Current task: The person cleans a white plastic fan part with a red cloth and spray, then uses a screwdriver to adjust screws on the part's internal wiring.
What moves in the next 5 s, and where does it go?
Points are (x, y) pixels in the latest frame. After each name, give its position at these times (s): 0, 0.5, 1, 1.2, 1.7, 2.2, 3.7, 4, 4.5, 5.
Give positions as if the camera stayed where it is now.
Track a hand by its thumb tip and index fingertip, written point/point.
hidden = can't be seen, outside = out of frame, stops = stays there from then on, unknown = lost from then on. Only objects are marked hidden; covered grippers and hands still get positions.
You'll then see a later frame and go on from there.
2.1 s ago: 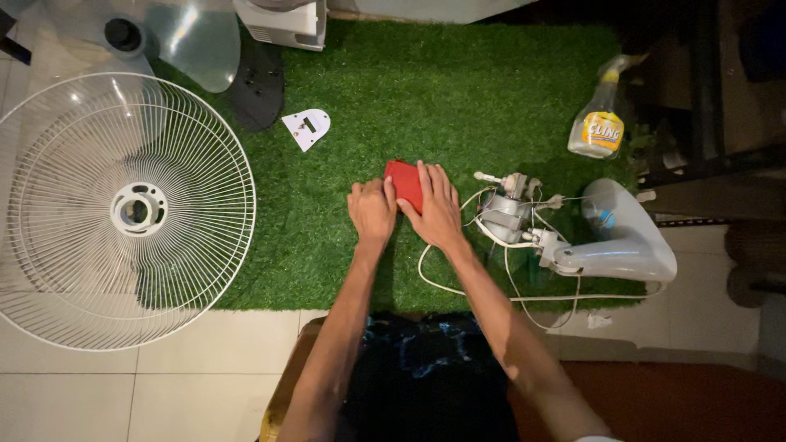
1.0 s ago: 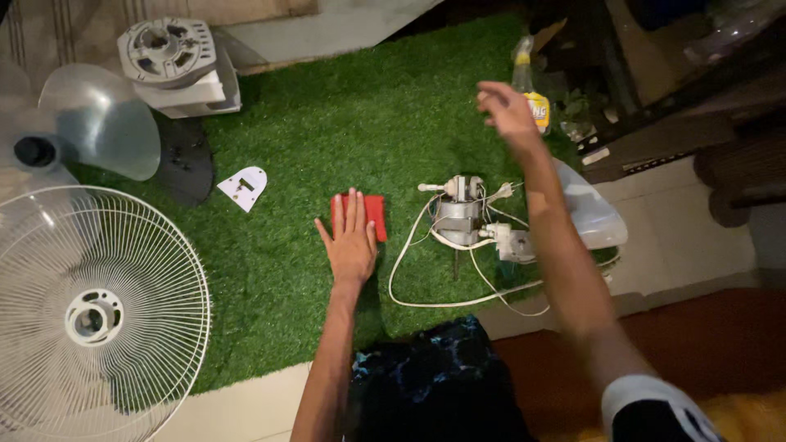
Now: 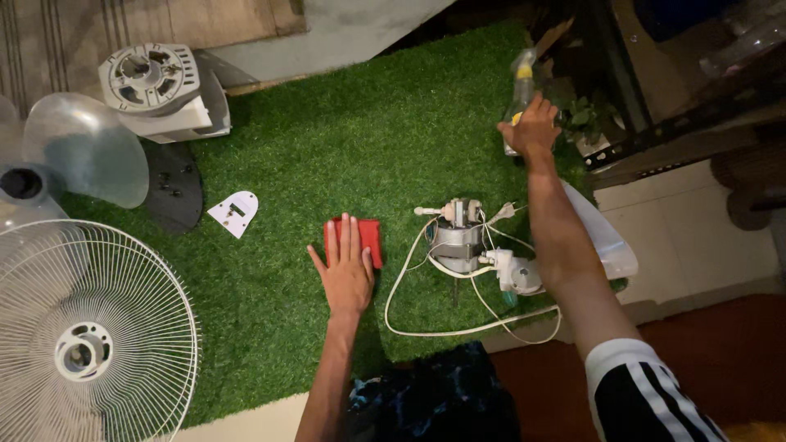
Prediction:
red cloth: (356, 243) (354, 241) (355, 242) (356, 243) (352, 237) (364, 235) (364, 277) (369, 278) (361, 278) (369, 280)
clear spray bottle with yellow label: (521, 108) (521, 110) (559, 164) (532, 237) (441, 320) (438, 330) (416, 382) (412, 387) (429, 373) (404, 394)
left hand: (365, 248)/(351, 219) (363, 247)/(349, 217) (362, 250)/(329, 217) (353, 246)/(330, 219) (354, 237)/(316, 232) (362, 236)/(345, 231) (331, 270)/(340, 255) (335, 272)/(345, 255) (324, 273)/(337, 255) (334, 272)/(346, 254)
right hand: (499, 129)/(537, 95) (511, 89)/(542, 65) (567, 110)/(579, 85) (526, 199)/(536, 160) (420, 302)/(420, 289) (422, 300)/(415, 299) (391, 348)/(394, 348) (385, 350)/(396, 357) (411, 334)/(412, 330) (376, 366)/(395, 368)

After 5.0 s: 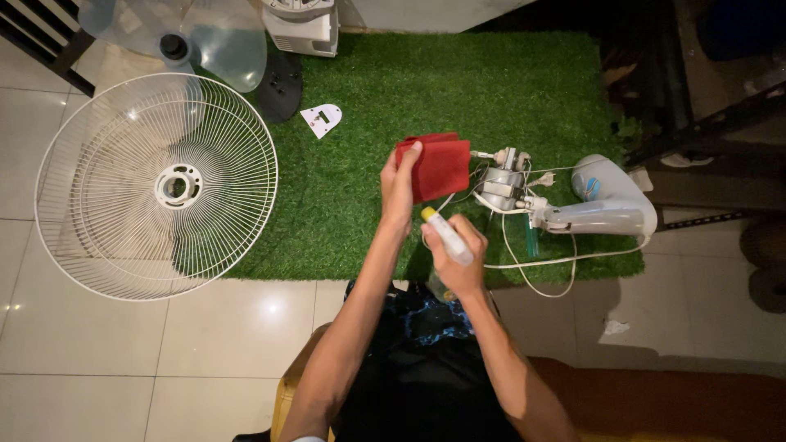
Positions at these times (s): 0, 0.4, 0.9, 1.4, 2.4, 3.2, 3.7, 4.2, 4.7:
red cloth: (436, 167) (432, 164) (435, 163) (435, 165) (435, 167) (479, 128) (506, 116) (505, 113) (503, 109)
clear spray bottle with yellow label: (447, 250) (475, 236) (455, 248) (480, 238) (478, 238) (627, 81) (619, 85) (616, 87) (631, 62)
left hand: (414, 145)/(422, 144) (408, 144)/(418, 144) (410, 144)/(422, 145) (410, 145)/(420, 142) (410, 146)/(421, 145) (450, 104)/(462, 109) (479, 90)/(487, 102) (479, 85)/(492, 98) (477, 80)/(491, 93)
right hand: (428, 225)/(442, 235) (465, 206)/(470, 211) (438, 221)/(452, 230) (468, 206)/(475, 214) (467, 215)/(473, 214) (659, 34)/(664, 39) (631, 49)/(648, 55) (614, 71)/(635, 63) (647, 44)/(658, 42)

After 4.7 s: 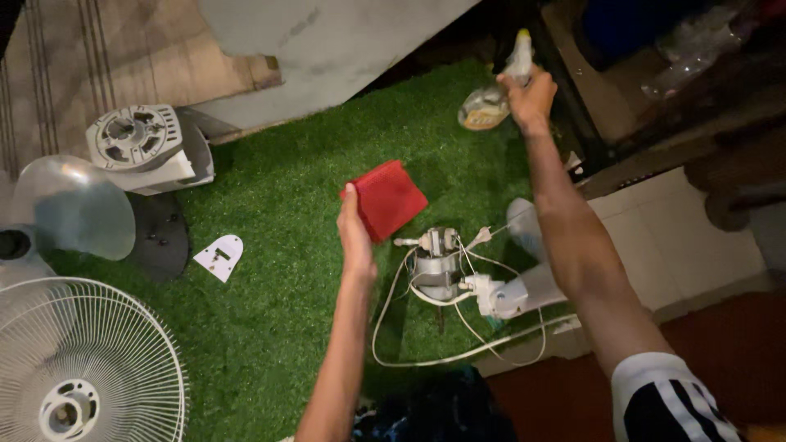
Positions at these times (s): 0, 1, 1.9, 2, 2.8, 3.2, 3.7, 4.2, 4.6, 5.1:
red cloth: (387, 200) (394, 153) (321, 267) (316, 279) (320, 272) stops
clear spray bottle with yellow label: (496, 93) (483, 49) (453, 84) stops
left hand: (347, 188)/(370, 183) (359, 135)/(379, 135) (285, 244)/(298, 240) (283, 257)/(291, 251) (214, 281)/(209, 279) (194, 286)/(183, 285) (215, 275)/(204, 268) (219, 271)/(215, 272) (206, 277)/(199, 282) (203, 278)/(184, 279)
right hand: (502, 77)/(512, 71) (487, 50)/(517, 22) (332, 237)/(315, 237) (326, 257)/(311, 254) (339, 258)/(324, 254) stops

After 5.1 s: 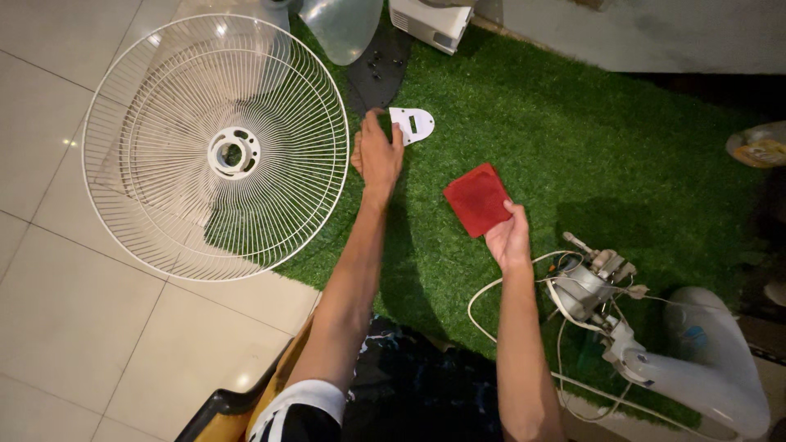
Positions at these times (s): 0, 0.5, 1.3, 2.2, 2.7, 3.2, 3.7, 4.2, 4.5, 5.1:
red cloth: (479, 200) (477, 200) (477, 200) (478, 211) (492, 231) (573, 273) (526, 303) (501, 364) (610, 384) (523, 425)
small white arch-shaped plastic plate: (413, 124) (413, 124) (413, 125) (426, 164) (403, 153) (447, 242) (488, 339) (505, 328) (535, 369) (528, 359)
left hand: (395, 126)/(381, 114) (383, 132)/(376, 117) (420, 143)/(411, 126) (427, 183)/(418, 154) (401, 159)/(410, 133) (412, 219)/(445, 180) (473, 282)/(501, 223) (447, 305)/(502, 228) (450, 298)/(547, 251) (497, 308)/(538, 246)
right hand: (508, 201)/(491, 187) (507, 202)/(491, 188) (507, 201)/(490, 187) (512, 217)/(496, 201) (505, 248)/(502, 232) (567, 300)/(608, 257) (521, 326)/(556, 307) (496, 392)/(524, 374) (604, 418)/(655, 385) outside/(530, 432)

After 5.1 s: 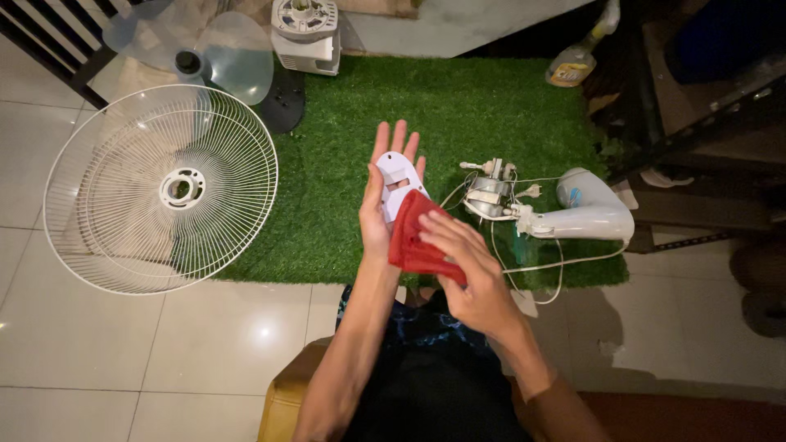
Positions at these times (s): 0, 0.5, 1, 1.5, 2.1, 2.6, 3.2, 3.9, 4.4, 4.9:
red cloth: (422, 239) (464, 166) (405, 210) (495, 164) (400, 227) (435, 183) (456, 206) (413, 220) (386, 210) (464, 197)
small white arch-shaped plastic plate: (399, 183) (422, 202) (413, 194) (404, 185) (394, 181) (392, 181) (389, 194) (384, 188) (390, 191) (397, 194)
left hand: (369, 160)/(384, 121) (385, 177)/(409, 140) (357, 177)/(375, 131) (351, 159)/(396, 122) (338, 163)/(377, 124) (362, 155)/(373, 116) (341, 165)/(381, 124) (333, 172)/(376, 130) (337, 183)/(376, 136) (339, 165)/(387, 120)
right hand: (434, 268)/(422, 232) (463, 188)/(487, 153) (427, 239)/(407, 187) (494, 201)/(512, 149) (417, 254)/(404, 214) (446, 216)/(453, 166) (461, 228)/(465, 182) (431, 246)/(430, 200) (398, 239)/(393, 197) (474, 229)/(485, 180)

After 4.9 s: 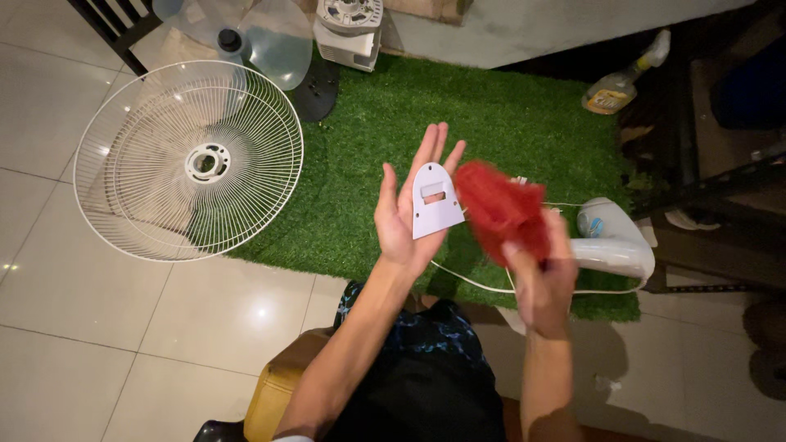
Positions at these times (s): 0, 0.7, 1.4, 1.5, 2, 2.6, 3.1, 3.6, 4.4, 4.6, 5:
red cloth: (501, 212) (446, 251) (419, 235) (426, 244) (442, 185) (442, 243) (531, 219) (539, 208) (526, 183) (463, 203) (449, 233)
small white arch-shaped plastic plate: (435, 200) (427, 194) (427, 189) (427, 194) (434, 224) (425, 192) (452, 198) (460, 213) (461, 200) (440, 209) (422, 190)
left hand: (383, 163)/(436, 125) (381, 160)/(421, 123) (388, 160)/(422, 123) (384, 163)/(425, 128) (396, 161)/(440, 123) (380, 160)/(422, 126) (438, 186)/(432, 140) (447, 184)/(450, 159) (421, 169)/(457, 136) (418, 177)/(437, 141) (404, 178)/(421, 141)
right hand: (506, 246)/(525, 199) (460, 281)/(465, 239) (432, 266)/(430, 228) (438, 273)/(437, 232) (447, 218)/(463, 176) (461, 268)/(468, 219) (552, 239)/(556, 199) (559, 227)/(555, 195) (513, 214)/(547, 176) (466, 234)/(482, 193) (456, 265)/(464, 227)

